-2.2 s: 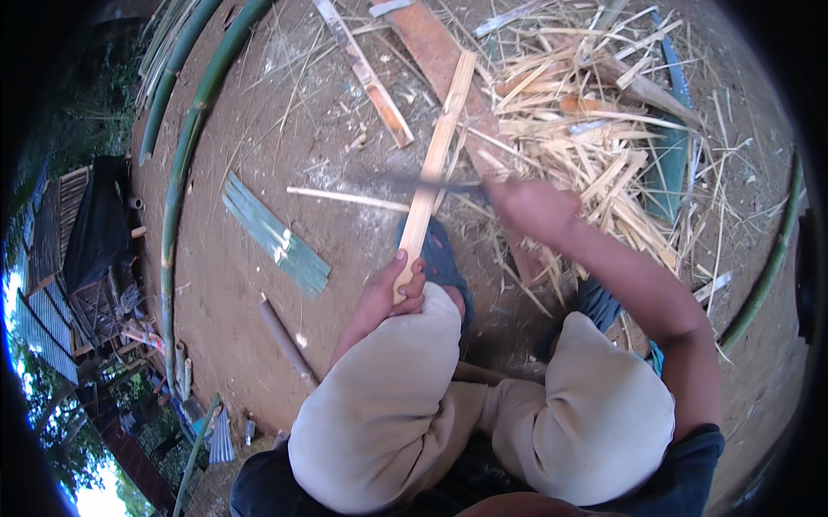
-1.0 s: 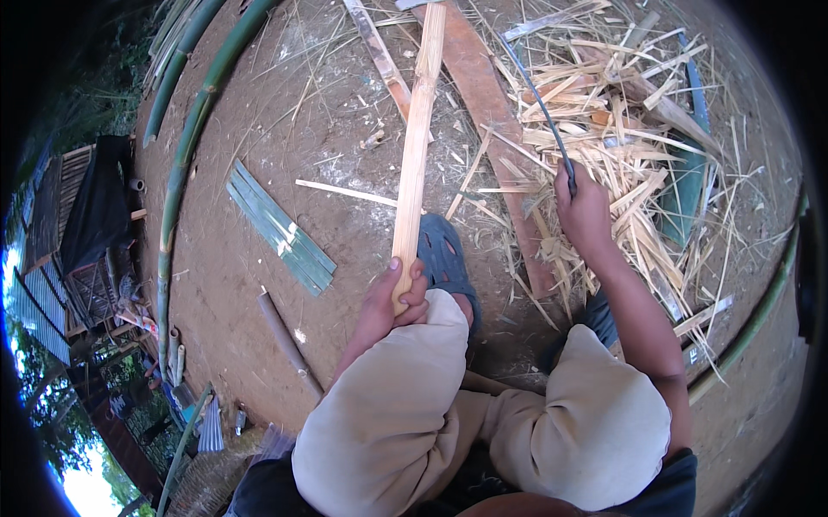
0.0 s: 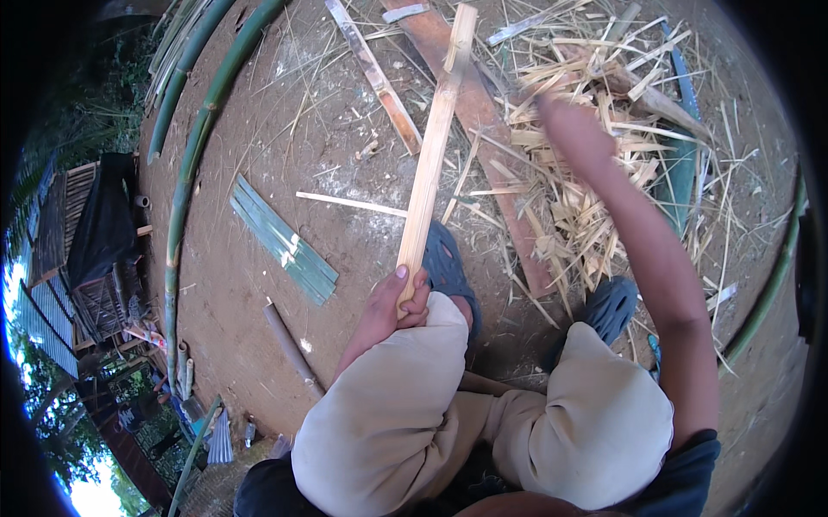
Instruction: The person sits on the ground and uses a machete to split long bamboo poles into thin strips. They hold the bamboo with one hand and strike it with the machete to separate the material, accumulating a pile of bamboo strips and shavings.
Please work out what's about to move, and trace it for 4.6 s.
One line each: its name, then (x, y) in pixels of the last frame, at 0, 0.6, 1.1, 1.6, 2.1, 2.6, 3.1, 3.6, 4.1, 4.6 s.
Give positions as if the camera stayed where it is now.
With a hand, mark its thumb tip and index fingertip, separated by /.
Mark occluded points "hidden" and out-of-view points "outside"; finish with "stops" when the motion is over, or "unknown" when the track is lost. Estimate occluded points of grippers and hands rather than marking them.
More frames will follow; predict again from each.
machete with dark steel blade: (505, 80) (478, 118) (558, 112) (425, 264) (454, 128) (493, 139) (512, 166) (603, 92) hidden outside
long flat bamboo strip, pale with green back: (431, 155) (446, 145) (443, 156) (432, 178) (432, 178) (429, 176) (437, 148) (221, 38) hidden outside
left hand: (409, 262)/(424, 281) (411, 269)/(429, 286) (416, 260)/(443, 276) (413, 264)/(437, 277) (409, 261)/(428, 277) (401, 318)/(421, 335) (405, 252)/(427, 267) (285, 246)/(331, 236) (143, 292)/(204, 325) (434, 97)/(509, 115)
right hand: (553, 107)/(560, 105) (553, 119)/(556, 115) (560, 153)/(569, 166) (492, 254)/(500, 238) (504, 168)/(513, 159) (543, 142)/(546, 135) (537, 197)/(541, 196) (660, 262)/(673, 254) outside/(341, 484) (484, 99)/(509, 136)

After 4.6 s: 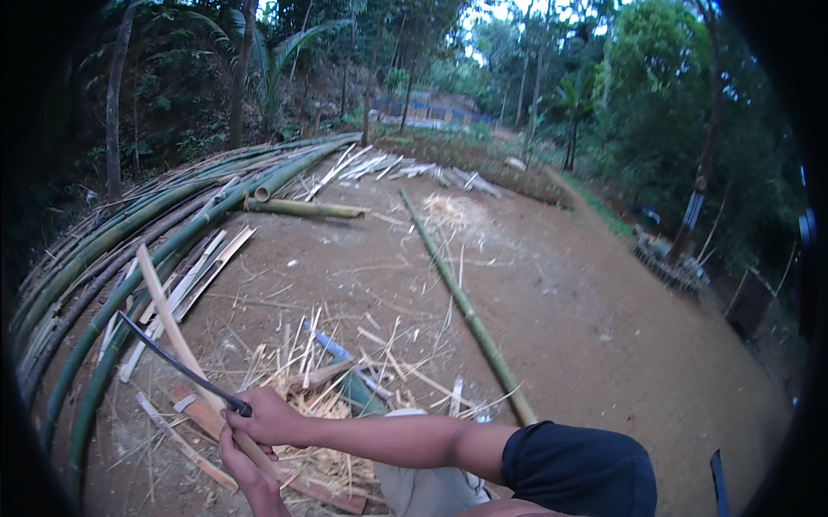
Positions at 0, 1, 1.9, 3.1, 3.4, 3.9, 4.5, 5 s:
machete with dark steel blade: (192, 375) (214, 473) (275, 488) outside (295, 474) (307, 510) (273, 446) (274, 471)
long flat bamboo strip, pale with green back: (185, 355) (182, 391) (246, 403) (317, 504) stops
left hand: (224, 424)/(245, 421) (246, 466)/(254, 455) (293, 469)/(316, 477) outside outside outside outside outside
right hand: (233, 413)/(244, 422) (254, 475)/(260, 456) (300, 480)/(301, 438) (351, 516)/(345, 493) (310, 476)/(326, 461) (311, 490)/(322, 474) (284, 450)/(305, 441) (289, 466)/(311, 457)

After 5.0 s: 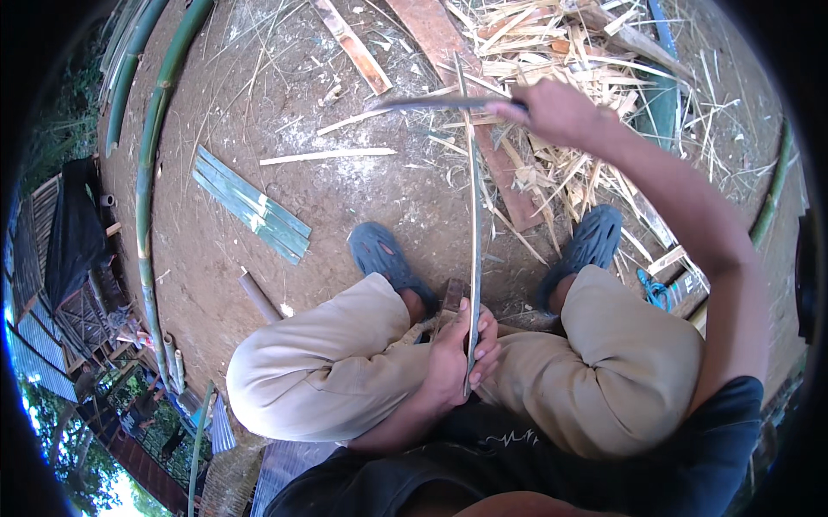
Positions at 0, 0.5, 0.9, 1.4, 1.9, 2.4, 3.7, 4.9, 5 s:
machete with dark steel blade: (459, 102) (463, 216) (477, 157) (458, 217) (496, 57) (510, 43) (503, 123) (519, 105) (499, 152)
left hand: (458, 301)/(480, 328) (460, 299)/(480, 318) (464, 295)/(485, 315) (461, 297)/(483, 317) (464, 298)/(484, 319) (466, 293)/(486, 314) (473, 298)/(493, 316) (467, 296)/(486, 313) (463, 304)/(481, 321)
right hand: (491, 115)/(531, 120) (496, 238)/(529, 203) (497, 185)/(531, 175) (493, 191)/(526, 168) (510, 78)/(548, 79) (532, 64)/(575, 83) (516, 161)/(543, 145) (548, 121)/(579, 113) (532, 163)/(558, 148)

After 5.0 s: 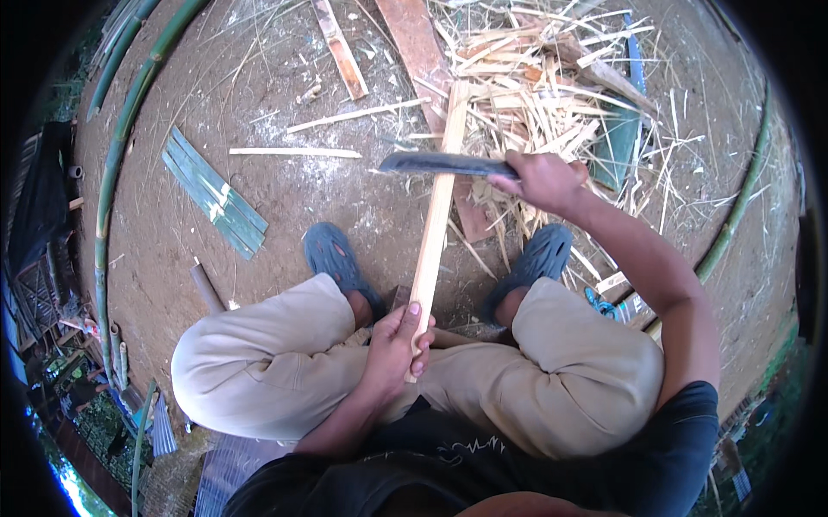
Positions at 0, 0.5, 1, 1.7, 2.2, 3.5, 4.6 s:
machete with dark steel blade: (463, 164) (453, 169) (429, 231) (473, 149) (519, 78) (493, 132) (352, 203)
long flat bamboo strip, pale with green back: (437, 220) (437, 223) (432, 225) (432, 225) (431, 218) (308, 165) (392, 187)
left hand: (415, 302)/(432, 321) (414, 305)/(432, 324) (413, 307)/(431, 326) (410, 299)/(427, 318) (404, 303)/(421, 321) (77, 193)/(131, 125) (188, 394)/(282, 354)
right hand: (493, 176)/(520, 166) (476, 188)/(498, 179) (471, 219)/(493, 190) (499, 145)/(525, 136) (534, 95)/(567, 111) (498, 215)/(501, 202) (445, 240)/(445, 220)

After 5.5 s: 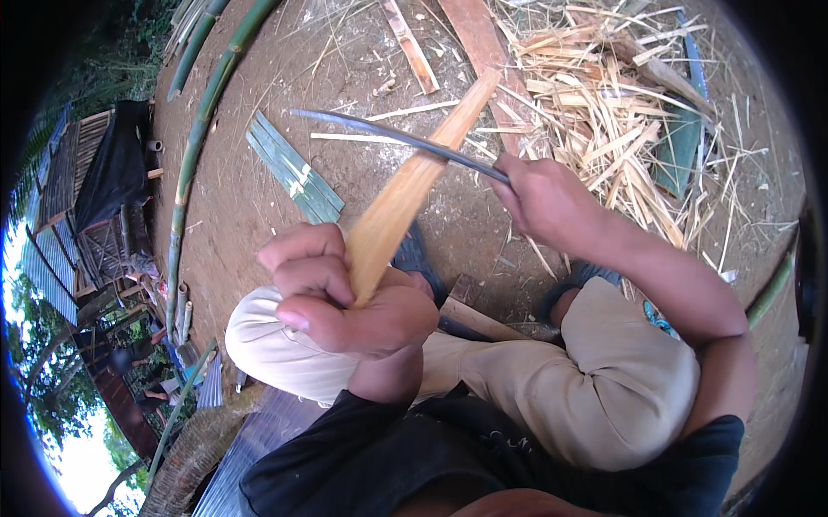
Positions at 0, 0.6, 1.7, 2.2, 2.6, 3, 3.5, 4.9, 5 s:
machete with dark steel blade: (427, 146) (482, 119) (495, 110) (406, 176) (408, 186) (401, 213) (472, 113) (480, 115) (492, 98)
long flat bamboo strip, pale with green back: (424, 168) (453, 173) (441, 156) (437, 144) (425, 159) (434, 154) (435, 152) (424, 150) (424, 151)
left hand: (284, 296)/(340, 283) (314, 304)/(360, 292) (288, 320)/(347, 297) (299, 341)/(357, 305) (290, 335)/(352, 304) (313, 360)/(364, 315) (299, 338)/(361, 308) (267, 336)/(330, 292) (271, 358)/(341, 298)
right hand: (492, 202)/(506, 194) (534, 157)/(539, 153) (519, 145)/(538, 162) (489, 206)/(492, 188) (491, 209)/(497, 195) (508, 188)/(507, 179) (525, 151)/(529, 148) (509, 151)/(527, 171) (504, 140)/(530, 166)

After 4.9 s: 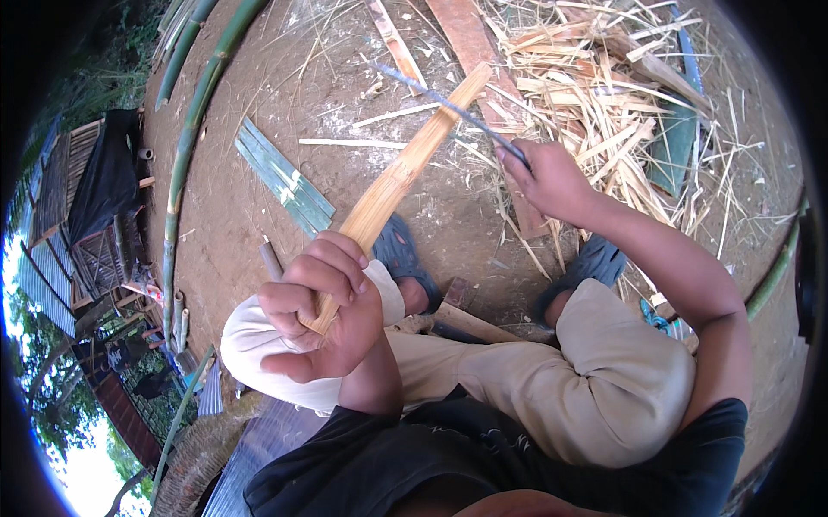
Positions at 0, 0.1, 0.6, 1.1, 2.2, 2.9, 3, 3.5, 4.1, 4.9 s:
machete with dark steel blade: (468, 118) (480, 99) (465, 110) (403, 254) (416, 265) (450, 151) (477, 120) (472, 131) (509, 87) (451, 139)
long flat bamboo strip, pale with green back: (409, 164) (409, 167) (468, 184) (459, 179) (461, 182) (457, 180) (459, 176) (456, 176) (458, 166) (455, 167)
left hand: (260, 364)/(320, 315) (265, 387)/(331, 322) (449, 413)/(432, 361) (462, 405)/(420, 367) (471, 386)/(430, 366) (454, 387)/(415, 365) (458, 391)/(420, 370) (454, 388)/(415, 365) (452, 387)/(412, 363) (435, 383)/(404, 359)
right hand: (499, 154)/(519, 172) (494, 143)/(521, 168) (477, 159)/(504, 186) (491, 288)/(509, 249) (493, 271)/(523, 243) (511, 186)/(530, 186) (518, 162)/(538, 166) (525, 160)/(543, 167) (540, 109)/(562, 133) (507, 171)/(525, 164)

